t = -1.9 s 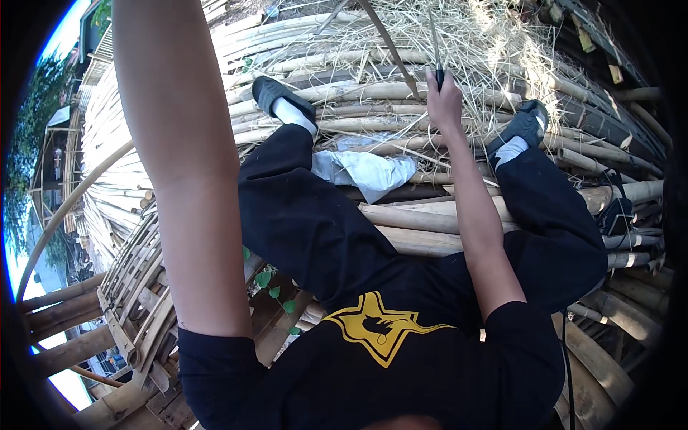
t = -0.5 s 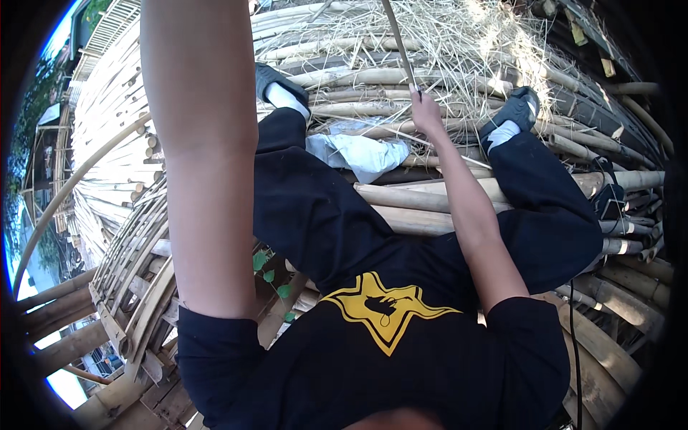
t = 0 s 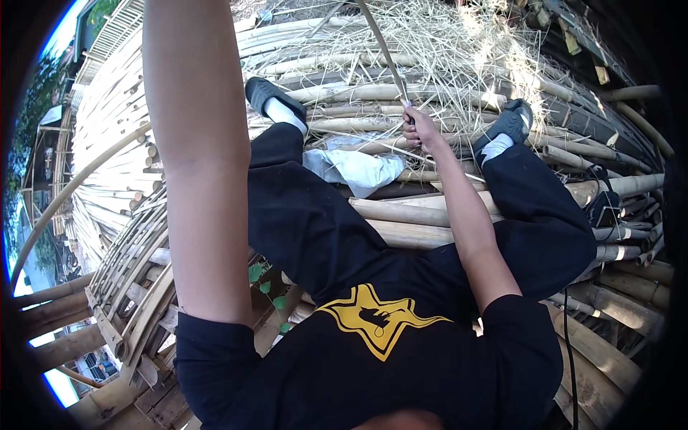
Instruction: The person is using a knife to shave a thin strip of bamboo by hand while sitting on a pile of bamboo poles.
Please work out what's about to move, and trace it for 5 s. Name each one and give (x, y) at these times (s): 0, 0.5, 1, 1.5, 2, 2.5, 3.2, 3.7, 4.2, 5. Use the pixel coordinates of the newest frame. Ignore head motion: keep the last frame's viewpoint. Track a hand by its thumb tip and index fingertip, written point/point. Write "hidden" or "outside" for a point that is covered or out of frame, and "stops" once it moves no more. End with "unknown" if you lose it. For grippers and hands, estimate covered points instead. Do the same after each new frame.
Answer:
black-handled knife: (405, 102) (407, 106) (401, 76) (492, 59) (470, 61) (430, 75) (436, 88) (434, 96) (424, 119) (428, 124)
thin bamboo strip: hidden (322, 34) (333, 75) (436, 79) (431, 136) (402, 149) (407, 156) (404, 149) (398, 169) (400, 175)
right hand: (406, 101)/(408, 120) (401, 108)/(410, 121) (400, 93)/(403, 103) (485, 63)/(487, 74) (479, 74)/(482, 75) (441, 79)/(446, 77) (445, 98)/(455, 97) (434, 97)/(442, 106) (426, 125)/(435, 126) (434, 130)/(440, 132)

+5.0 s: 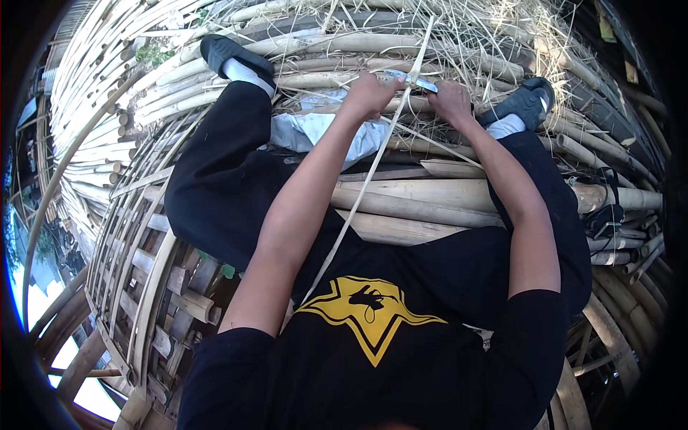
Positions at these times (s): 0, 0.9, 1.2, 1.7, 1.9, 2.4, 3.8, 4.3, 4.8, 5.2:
black-handled knife: (423, 84) (428, 69) (430, 76) (422, 54) (418, 50) (410, 49) (410, 73) (417, 46) (440, 68) (404, 75)
thin bamboo strip: (385, 143) (398, 111) (398, 111) (396, 106) (395, 105) (392, 104) (388, 107) (393, 98) stops
left hand: (405, 84)/(374, 92) (402, 104)/(395, 102) (407, 101)/(401, 109) (405, 105)/(399, 109) (402, 101)/(398, 108) (401, 95)/(395, 106) (393, 90)/(386, 109) (398, 87)/(396, 114) (396, 96)/(391, 104) (398, 92)/(394, 106)
right hand: (429, 90)/(437, 92) (437, 66)/(439, 59) (441, 83)/(455, 76) (422, 66)/(448, 46) (419, 64)/(440, 36) (414, 60)/(427, 30) (420, 82)/(429, 78) (395, 69)/(404, 70) (407, 80)/(412, 78) (408, 78)/(422, 81)

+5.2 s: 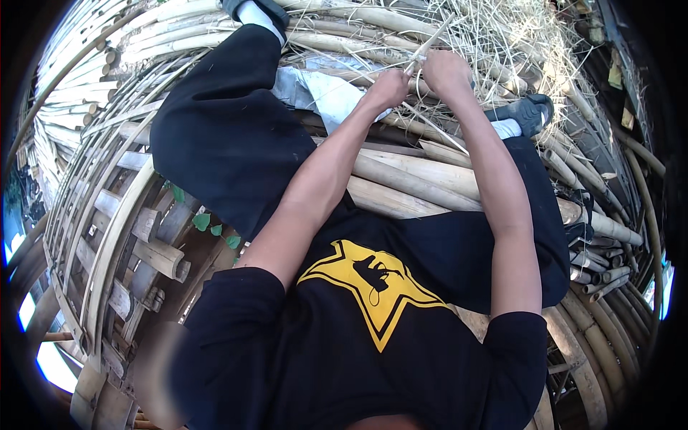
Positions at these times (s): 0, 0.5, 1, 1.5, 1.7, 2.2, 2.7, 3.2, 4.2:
black-handled knife: (421, 59) (416, 61) (421, 57) (449, 45) (462, 37) (494, 45) (507, 17) (579, 59) outside
thin bamboo strip: (404, 77) (398, 76) (400, 73) (414, 68) (418, 62) (401, 114) (412, 100) (387, 64) (411, 63)
left hand: (412, 73)/(403, 86) (408, 73)/(400, 89) (408, 67)/(399, 77) (414, 73)/(412, 73) (424, 68)/(418, 71) (451, 84)/(432, 97) (476, 67)/(456, 73) (426, 21)/(422, 48) (465, 8)/(471, 22)
right hand: (426, 63)/(436, 69) (423, 64)/(433, 75) (423, 60)/(441, 71) (455, 48)/(471, 60) (471, 38)/(486, 52) (499, 60)/(514, 65) (526, 30)/(527, 30) (576, 63)/(576, 65) (498, 8)/(506, 22)

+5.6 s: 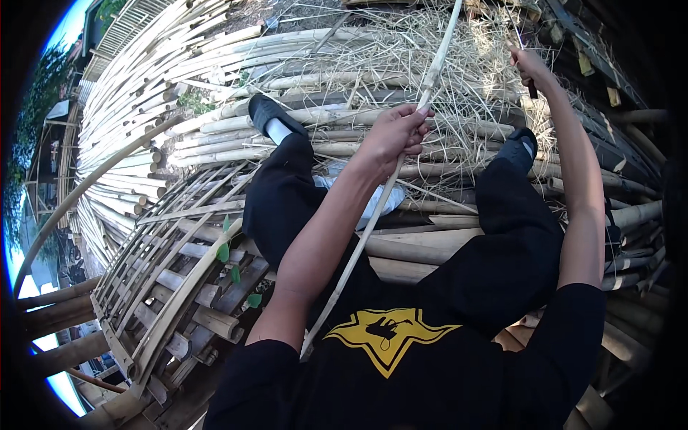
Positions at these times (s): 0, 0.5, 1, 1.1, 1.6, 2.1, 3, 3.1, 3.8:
black-handled knife: (523, 59) (498, 40) (581, 80) (576, 85) (503, 56) (407, 91) (425, 118) (423, 132) (398, 130)
thin bamboo strip: (399, 163) (416, 159) (451, 130) (419, 100) outside (416, 71) (391, 131) (388, 135) (382, 136)
left hand: (426, 110)/(435, 115) (437, 127)/(435, 134) (472, 141)/(458, 144) (468, 108)/(451, 107) outside (424, 112)/(402, 91) (397, 142)/(394, 149) (395, 148)/(392, 155) (388, 146)/(381, 156)
right hand: (509, 46)/(515, 66) (479, 21)/(485, 35) (576, 85)/(579, 95) (578, 90)/(582, 98) (502, 63)/(513, 84) (406, 97)/(415, 116) (432, 127)/(446, 128) (428, 138)/(441, 138) (413, 130)/(421, 127)

